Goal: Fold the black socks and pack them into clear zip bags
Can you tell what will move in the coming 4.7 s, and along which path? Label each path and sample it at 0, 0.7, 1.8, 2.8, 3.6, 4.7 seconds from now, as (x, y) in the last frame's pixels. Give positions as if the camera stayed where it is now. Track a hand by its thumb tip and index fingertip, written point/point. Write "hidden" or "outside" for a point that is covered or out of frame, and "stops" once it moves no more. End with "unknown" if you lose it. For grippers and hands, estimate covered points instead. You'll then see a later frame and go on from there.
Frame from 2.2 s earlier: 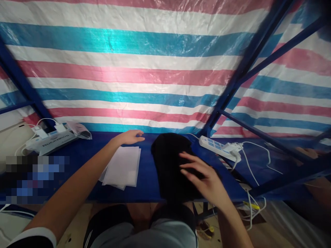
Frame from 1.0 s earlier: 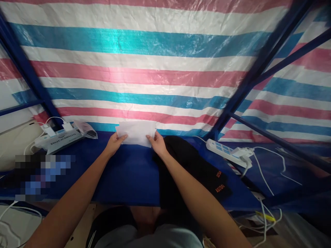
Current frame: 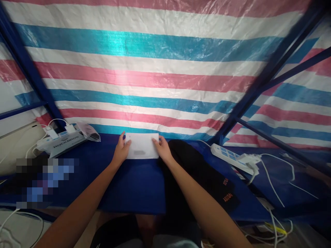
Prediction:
stack of empty clear zip bags: (142, 146) (139, 144) (132, 173) (131, 179) stops
clear zip bag with barcode label: (89, 132) (89, 132) (86, 133) (140, 142) (133, 140) (139, 139)
left hand: (131, 141)/(124, 132) (128, 141)/(130, 137) (96, 136)/(78, 130) (125, 143)/(128, 141) (134, 146)/(137, 145) (128, 143)/(131, 141)
right hand: (154, 139)/(154, 135) (150, 148)/(151, 136) (144, 160)/(140, 152) (152, 144)/(152, 140) (145, 147)/(142, 147) (145, 148)/(142, 142)

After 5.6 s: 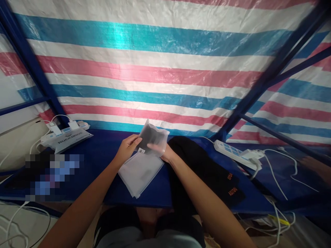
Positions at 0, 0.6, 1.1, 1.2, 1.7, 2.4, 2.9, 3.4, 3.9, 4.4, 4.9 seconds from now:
clear zip bag with barcode label: (153, 139) (141, 135) (131, 130) (131, 128) (139, 136) (137, 137) (140, 135) (144, 128) (134, 146) (151, 168) (156, 174)
folded black socks: (151, 138) (154, 144) (163, 138) (161, 138) (150, 144) (145, 151) (156, 140) (160, 137) (184, 186) (190, 152) (169, 152)
left hand: (140, 139)/(143, 140) (128, 131)/(129, 134) (127, 131)/(123, 125) (130, 133)/(126, 126) (132, 138)/(131, 129) (141, 144)/(145, 142) (128, 136)/(130, 134) (128, 130)/(126, 127) (150, 122)/(153, 129) (165, 145)/(169, 145) (157, 135)/(165, 137)
right hand: (147, 145)/(145, 133) (154, 143)/(152, 140) (160, 141)/(159, 137) (158, 142)/(158, 136) (153, 148)/(148, 137) (154, 151)/(140, 143) (163, 143)/(152, 134) (161, 142)/(158, 130) (182, 203)/(179, 185) (185, 150)/(182, 143) (166, 169)/(162, 151)

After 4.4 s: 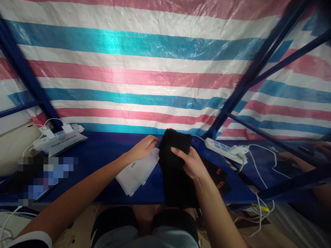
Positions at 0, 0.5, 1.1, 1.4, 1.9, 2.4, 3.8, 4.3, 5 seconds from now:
stack of empty clear zip bags: (136, 174) (136, 174) (136, 174) (136, 174) (136, 174) (132, 177) (137, 149) (134, 166) (133, 168)
clear zip bag with barcode label: (142, 165) (144, 169) (144, 169) (144, 169) (144, 169) (136, 178) (136, 149) (134, 166) (134, 167)
folded black socks: (174, 149) (155, 149) (184, 155) (210, 165) (196, 169) (196, 169) hidden hidden hidden
clear zip bag with Rockbros logo: (66, 143) (66, 143) (66, 143) (66, 143) (66, 143) (66, 143) (66, 143) (69, 139) (121, 140)
left hand: (157, 144)/(161, 144) (148, 135)/(156, 136) (169, 118)/(176, 119) (188, 124)/(187, 123) (156, 150)/(154, 148) (142, 165)/(145, 156) (120, 131)/(121, 133) (91, 136)/(86, 137) (126, 136)/(123, 129)
right hand: (173, 148)/(172, 142) (157, 166)/(153, 149) (204, 172)/(195, 165) (231, 185)/(247, 177) (219, 177)/(211, 165) (169, 175)/(161, 167) (145, 140)/(144, 141) (138, 156)/(138, 146) (141, 144)/(142, 139)

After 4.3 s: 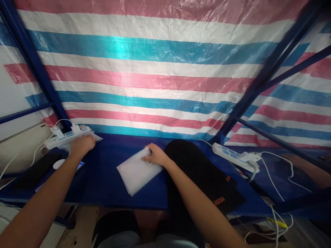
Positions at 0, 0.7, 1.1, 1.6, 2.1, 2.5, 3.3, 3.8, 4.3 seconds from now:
clear zip bag with Rockbros logo: (79, 140) (127, 142) (145, 142) (143, 141) (143, 138) (144, 141) (152, 139) (143, 138) (118, 126)
folded black socks: hidden hidden hidden hidden hidden (146, 142) (154, 142) (155, 143) (160, 139)
left hand: (98, 137)/(93, 138) (131, 138)/(129, 132) (140, 145)/(144, 141) (138, 143)/(138, 143) (131, 138)/(132, 138) (136, 141)/(137, 140) (141, 142)/(140, 147) (131, 135)/(131, 140) (112, 131)/(113, 132)
right hand: (143, 159)/(144, 149) (147, 147)/(147, 142) (153, 142)/(151, 142) (150, 144)/(148, 138) (158, 140)/(155, 140) (155, 143)/(150, 138) (151, 144)/(149, 142) (153, 143)/(153, 142) (161, 141)/(159, 138)

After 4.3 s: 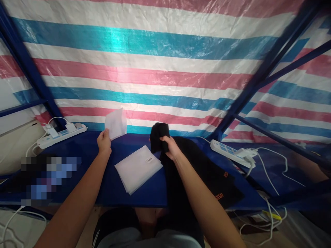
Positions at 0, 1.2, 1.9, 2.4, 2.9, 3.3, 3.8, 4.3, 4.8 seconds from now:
clear zip bag with Rockbros logo: (116, 124) (137, 143) (142, 137) (139, 135) (142, 138) (142, 138) (137, 135) (141, 137) (139, 165)
folded black socks: (159, 136) (156, 141) (158, 137) (158, 138) (145, 149) (145, 150) (155, 140) (162, 134) (166, 136)
left hand: (110, 129)/(111, 130) (127, 131)/(129, 131) (148, 154)/(149, 140) (137, 139)/(138, 133) (139, 142)/(143, 141) (140, 142)/(143, 142) (125, 130)/(125, 129) (131, 134)/(130, 129) (125, 158)/(126, 154)
right hand: (160, 139)/(158, 136) (157, 143)/(157, 141) (160, 135)/(156, 134) (156, 142)/(157, 135) (154, 155)/(141, 142) (154, 155)/(141, 143) (162, 146)/(154, 134) (164, 141)/(162, 127) (164, 136)/(167, 132)

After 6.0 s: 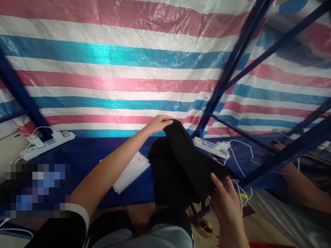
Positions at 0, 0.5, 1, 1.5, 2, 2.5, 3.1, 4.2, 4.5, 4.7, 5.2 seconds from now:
stack of empty clear zip bags: (131, 174) (131, 174) (131, 174) (127, 171) (129, 142) (131, 140) (129, 146) (130, 150) (130, 150) (131, 146) (131, 146)
clear zip bag with Rockbros logo: (131, 170) (131, 170) (131, 170) (120, 167) (123, 139) (121, 137) (117, 141) (118, 144) (119, 144) (118, 140) (119, 140)
folded black socks: (194, 161) (188, 163) (181, 163) (181, 163) hidden hidden hidden hidden hidden hidden hidden
left hand: (173, 122)/(175, 121) (172, 134)/(176, 131) (154, 137)/(157, 136) (127, 164)/(129, 155) (125, 136)/(124, 133) (126, 137)/(125, 133) (122, 134)/(121, 135) (125, 135)/(122, 133) (125, 135)/(121, 131) (123, 135)/(118, 125) (124, 135)/(123, 128)
right hand: (212, 175)/(215, 171) (211, 179)/(212, 176) (180, 203)/(175, 180) (143, 141)/(141, 136) (143, 134)/(147, 128) (136, 138)/(136, 134) (134, 138)/(134, 136) (139, 134)/(136, 136) (138, 135)/(136, 135) (139, 134)/(138, 135) (139, 134)/(139, 134)

